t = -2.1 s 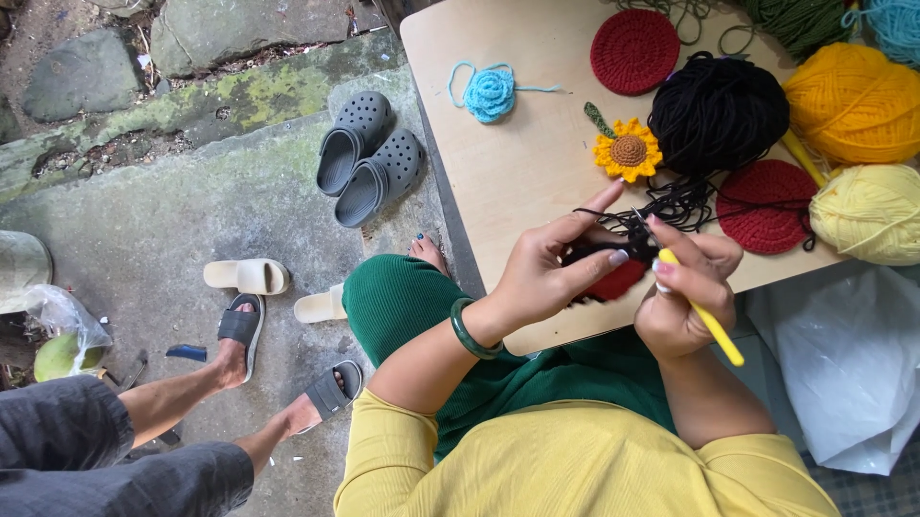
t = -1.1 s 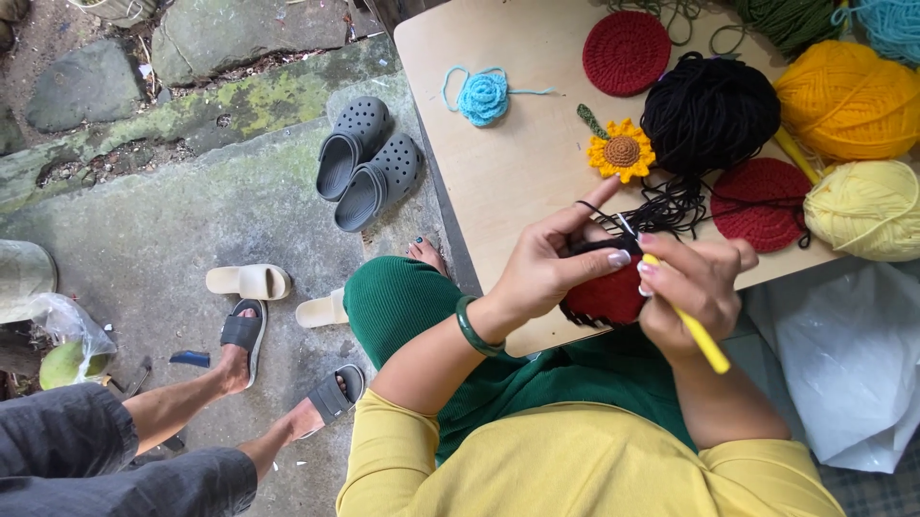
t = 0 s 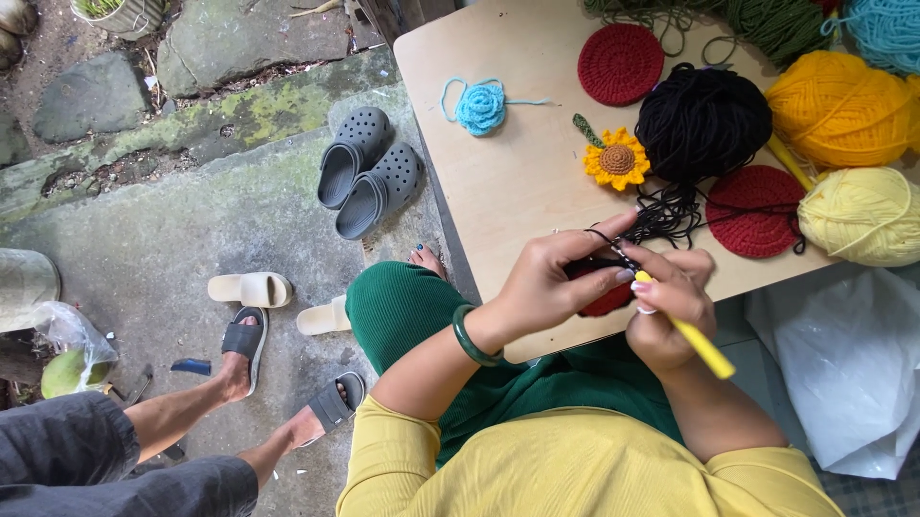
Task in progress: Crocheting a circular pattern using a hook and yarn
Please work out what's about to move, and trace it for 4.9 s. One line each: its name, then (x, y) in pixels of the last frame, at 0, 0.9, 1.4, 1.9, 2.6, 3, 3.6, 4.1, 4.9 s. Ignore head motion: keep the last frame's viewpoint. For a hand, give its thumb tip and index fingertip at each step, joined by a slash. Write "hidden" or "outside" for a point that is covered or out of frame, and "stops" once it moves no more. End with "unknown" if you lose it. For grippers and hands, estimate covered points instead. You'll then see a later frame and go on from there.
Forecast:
yellow-handled crochet hook: (676, 317) (723, 276) (730, 258) (714, 262) (729, 282) (704, 254) (701, 312) (703, 285) (673, 270)
red crochet circle with black edging: (604, 287) (589, 295) (585, 300) (587, 294) (585, 299) (592, 296) (606, 316) (582, 301) (583, 288)
left hand: (631, 276)/(634, 219) (613, 278)/(614, 205) (608, 281)/(625, 217) (609, 274)/(619, 205) (607, 282)/(623, 214) (614, 280)/(630, 215) (640, 292)/(641, 223) (595, 271)/(602, 215) (603, 266)/(601, 205)
right hand: (639, 308)/(636, 299) (702, 285)/(693, 281) (710, 261)/(699, 263) (698, 264)/(688, 259) (695, 280)/(695, 280) (701, 256)/(692, 248) (677, 319)/(665, 311) (676, 286)/(677, 282) (658, 271)/(639, 269)

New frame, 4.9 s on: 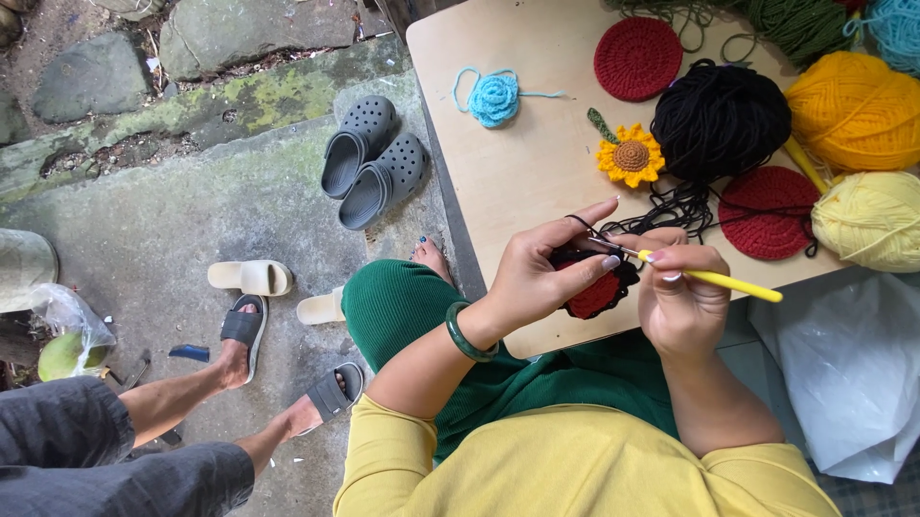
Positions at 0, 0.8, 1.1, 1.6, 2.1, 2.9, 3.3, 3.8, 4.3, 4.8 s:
yellow-handled crochet hook: (686, 269) (706, 241) (718, 254) (692, 315) (733, 244) (700, 308) (712, 271) (732, 256) (701, 245) (703, 258)
red crochet circle with black edging: (592, 284) (582, 309) (579, 302) (601, 305) (591, 272) (600, 317) (587, 297) stops
left hand: (613, 262)/(614, 201) (600, 287)/(617, 271) (602, 281)/(627, 245) (625, 280)/(632, 214) (613, 270)/(629, 217) (632, 301)/(633, 224) (608, 276)/(608, 202) (603, 279)/(615, 254) (614, 275)/(628, 216) (611, 273)/(619, 216)
right hand: (670, 269)/(651, 266) (690, 254)/(668, 252) (681, 265)/(667, 267) (653, 315)/(651, 300) (722, 256)/(701, 252) (675, 320)/(668, 305) (698, 280)/(690, 278) (703, 250)/(702, 260) (705, 248)/(687, 244) (696, 260)/(681, 255)

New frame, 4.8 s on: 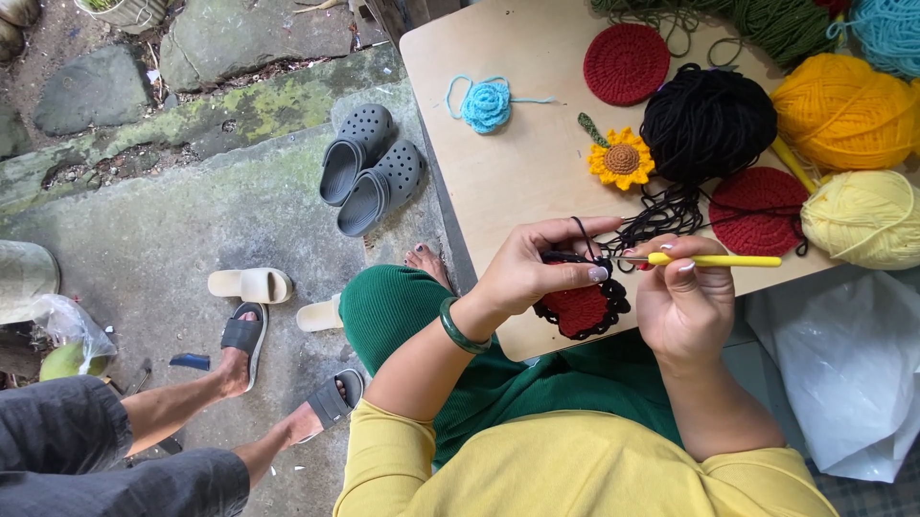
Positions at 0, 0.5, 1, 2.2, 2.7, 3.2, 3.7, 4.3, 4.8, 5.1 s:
yellow-handled crochet hook: (694, 260) (715, 285) (715, 286) (693, 292) (703, 254) (676, 243) (680, 223) (666, 248) (653, 305) (677, 312)
red crochet circle with black edging: (579, 300) (577, 314) (574, 316) (581, 305) (572, 311) (584, 286) (574, 285) (543, 304) (579, 290) (583, 305)
left hand: (603, 275)/(611, 219) (605, 297)/(625, 243) (600, 302)/(622, 257) (595, 280)/(593, 213) (590, 284)/(613, 235) (597, 259)/(601, 193) (588, 258)/(601, 207) (563, 279)/(600, 241) (599, 261)/(593, 198) (603, 274)/(611, 214)
right hand: (688, 262)/(673, 257) (685, 288)/(684, 287) (684, 287)/(680, 291) (668, 301)/(661, 289) (690, 256)/(677, 256) (667, 244)/(651, 243) (678, 227)/(658, 224) (630, 259)/(618, 264) (613, 293)/(624, 276) (644, 320)/(648, 293)

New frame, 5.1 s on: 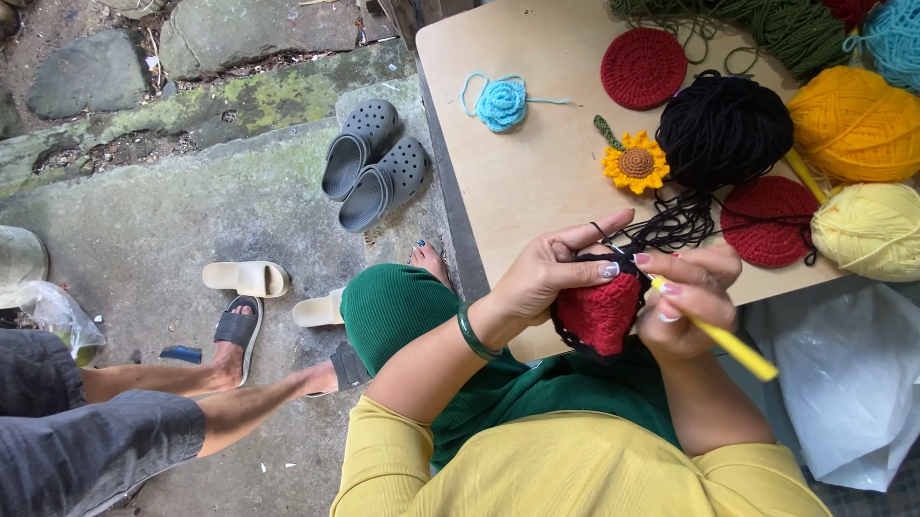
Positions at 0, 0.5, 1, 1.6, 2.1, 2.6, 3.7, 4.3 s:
yellow-handled crochet hook: (696, 314) (732, 265) (691, 264) (703, 291) (699, 272) (681, 268) (670, 249) (673, 253)
red crochet circle with black edging: (598, 306) (579, 304) (581, 299) (588, 302) (585, 317) (577, 321) (574, 311) (555, 318)
left hand: (621, 274)/(629, 216) (614, 292)/(625, 264) (600, 269)/(622, 221) (616, 284)/(620, 221) (623, 292)/(618, 185) (618, 296)/(594, 175) (615, 293)/(601, 169) (603, 306)/(607, 179)
right hand: (663, 322)/(666, 295) (693, 267)/(681, 265) (680, 268)/(665, 262) (683, 299)/(670, 285) (694, 279)/(675, 271) (679, 278)/(661, 271) (674, 250)/(657, 250) (671, 257)/(655, 257)

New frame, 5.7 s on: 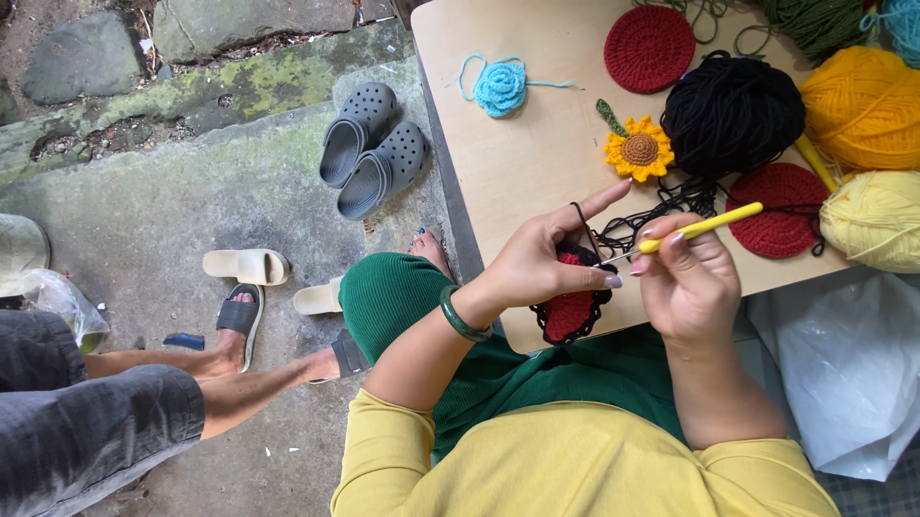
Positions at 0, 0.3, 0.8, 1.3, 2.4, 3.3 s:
yellow-handled crochet hook: (681, 233) (678, 217) (625, 146) (596, 117) (550, 115) (584, 139)
red crochet circle with black edging: (569, 302) (583, 304) (590, 245) (574, 232) (555, 220) (551, 214)
left hand: (626, 288)/(632, 178) (625, 282)/(626, 224) (586, 207)/(588, 209) (560, 180)/(563, 182) (532, 172)/(531, 179) (568, 224)/(545, 212)
right hand: (679, 235)/(657, 236) (666, 220)/(647, 220) (590, 216)/(595, 200) (596, 163)/(576, 174) (627, 145)/(620, 136) (586, 149)/(577, 155)

